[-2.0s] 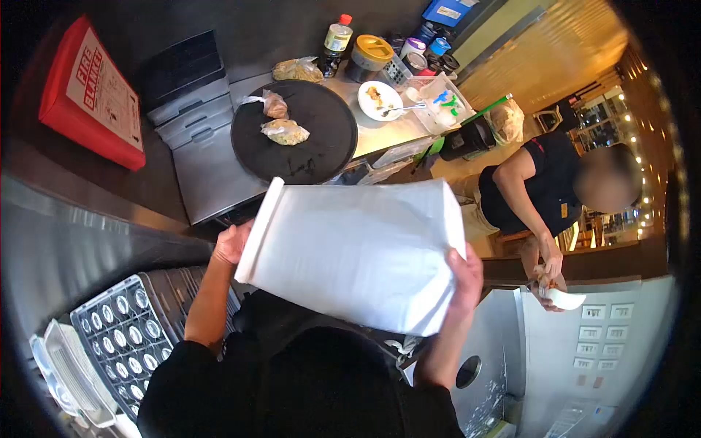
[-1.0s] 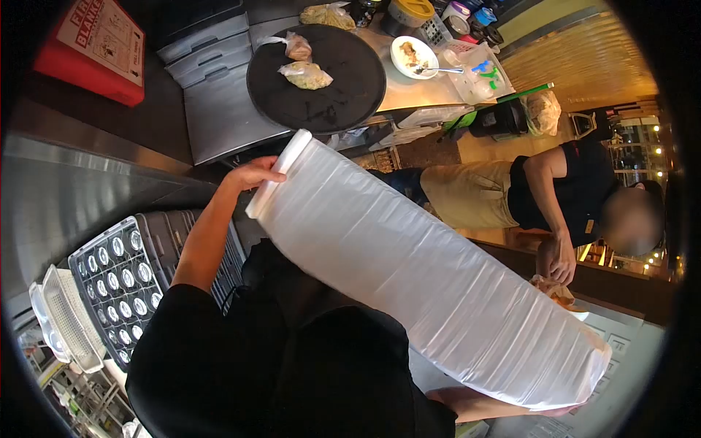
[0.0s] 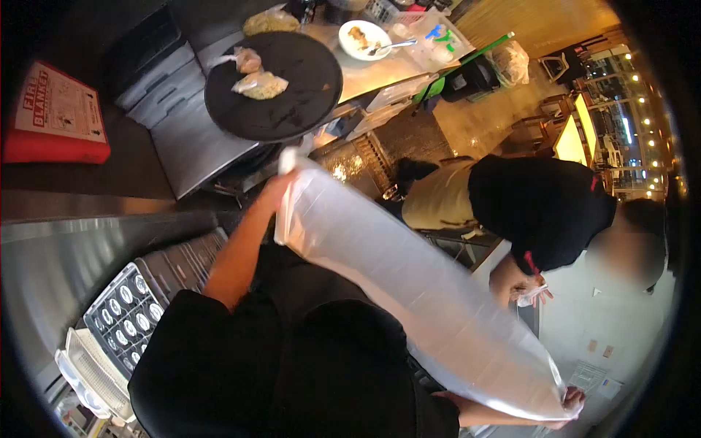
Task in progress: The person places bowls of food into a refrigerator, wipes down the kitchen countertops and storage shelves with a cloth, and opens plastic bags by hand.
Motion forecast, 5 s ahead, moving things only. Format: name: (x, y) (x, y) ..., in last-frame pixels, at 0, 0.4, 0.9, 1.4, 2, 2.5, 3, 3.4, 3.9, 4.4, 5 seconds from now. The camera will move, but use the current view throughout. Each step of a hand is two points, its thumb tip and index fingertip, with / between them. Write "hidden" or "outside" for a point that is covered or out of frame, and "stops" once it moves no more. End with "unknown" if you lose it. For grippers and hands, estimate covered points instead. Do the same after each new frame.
white roll of plastic bags: (285, 197) (267, 213) (128, 29) (126, 25) (134, 22) (134, 22) (134, 22) (134, 22) hidden hidden hidden
large translucent plastic bag: (427, 293) (381, 308) (401, 316) (416, 332) (395, 294) (381, 243) (302, 355) outside outside outside outside
left hand: (290, 180)/(290, 184) (279, 189)/(278, 190) (154, 21)/(142, 11) (173, 4)/outside (357, 112)/(358, 97) (348, 244)/(355, 239) (276, 380)/(275, 379) outside outside outside outside
right hand: (590, 399)/(592, 386) (582, 373)/(580, 361) (577, 350)/(572, 338) (546, 342)/(535, 333) (434, 326)/(435, 312) (403, 269)/(403, 247) (355, 335)/(340, 323) (271, 436)/(262, 434) outside outside outside

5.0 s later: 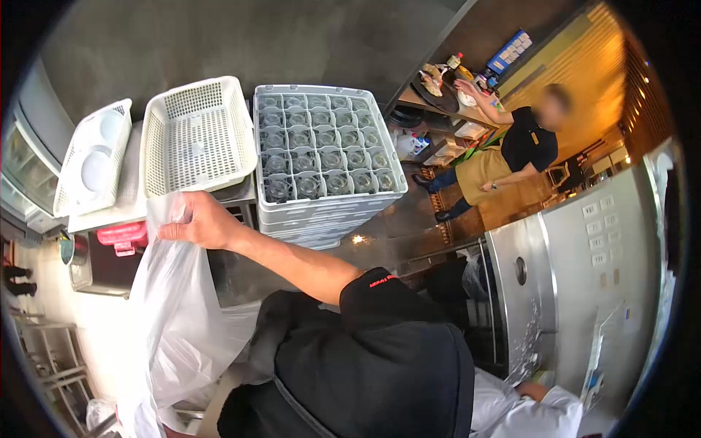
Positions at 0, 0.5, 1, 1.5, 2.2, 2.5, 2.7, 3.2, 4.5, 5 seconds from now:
large translucent plastic bag: (175, 323) (103, 302) (59, 322) hidden hidden hidden hidden hidden hidden hidden
left hand: (135, 401)/(125, 397) (88, 357)/(82, 352) (60, 385)/(59, 382) unknown
right hand: (160, 238)/(161, 218) (124, 340)/(115, 307) (58, 276)/(56, 278) unknown

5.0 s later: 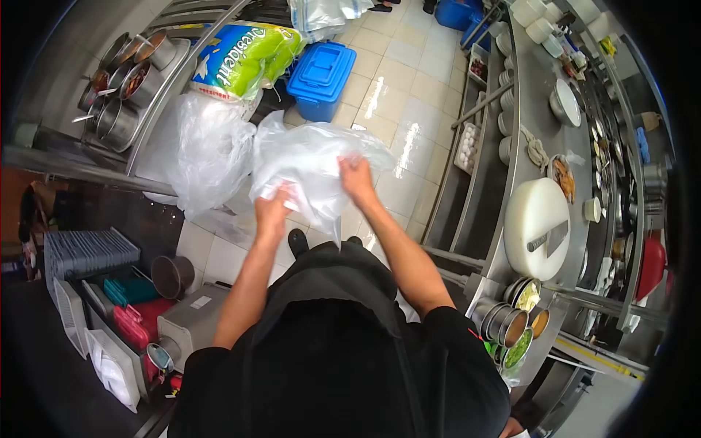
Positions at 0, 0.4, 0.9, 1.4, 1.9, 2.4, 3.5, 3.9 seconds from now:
large translucent plastic bag: (312, 170) (323, 216) (333, 189) (312, 194) (317, 139) (276, 151) (333, 192) (313, 208)
left hand: (279, 187)/(282, 188) (227, 179)/(229, 183) (244, 186)/(246, 189) (232, 178)/(222, 173) (255, 107)/(257, 101) (170, 133)/(142, 137) (309, 230)/(311, 226) (287, 240)/(267, 216)
right hand: (344, 156)/(346, 160) (411, 142)/(416, 152) (368, 188)/(360, 185) (395, 136)/(387, 152) (370, 187)/(384, 180) (404, 134)/(399, 138) (387, 211)/(392, 202) (364, 200)/(356, 183)

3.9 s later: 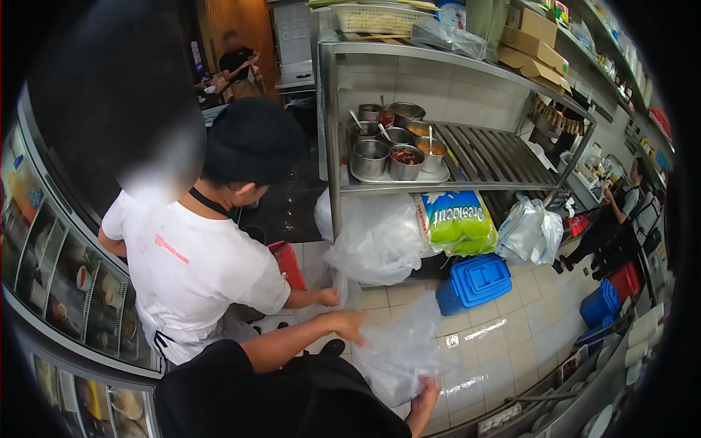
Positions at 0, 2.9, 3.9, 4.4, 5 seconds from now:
large translucent plastic bag: (396, 350) (512, 370) (428, 421) (482, 426) (561, 398)
left hand: (365, 346)/(372, 323) (454, 381)/(462, 377) outside (491, 398)/(481, 400) (595, 362)/(594, 355)
right hand: (422, 379)/(429, 366) outside/(461, 436) (408, 429)/(409, 415) (482, 425)/(487, 420) (520, 403)/(525, 406)

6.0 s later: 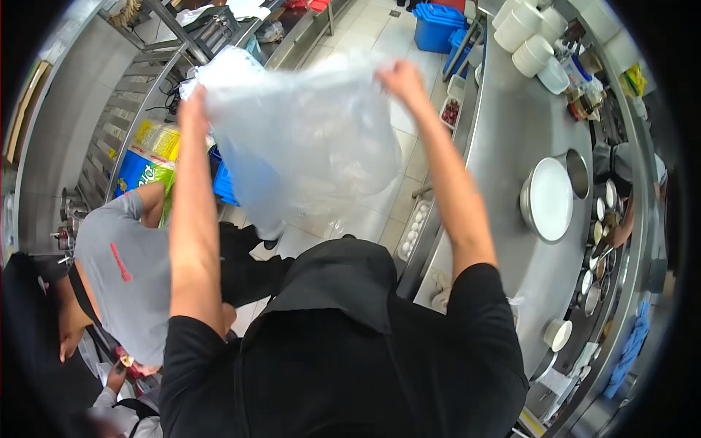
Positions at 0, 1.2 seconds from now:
large translucent plastic bag: (307, 148) (285, 160)
left hand: (200, 84)/(204, 86) (223, 193)/(213, 180)
right hand: (379, 73)/(387, 73) (403, 117)/(395, 108)

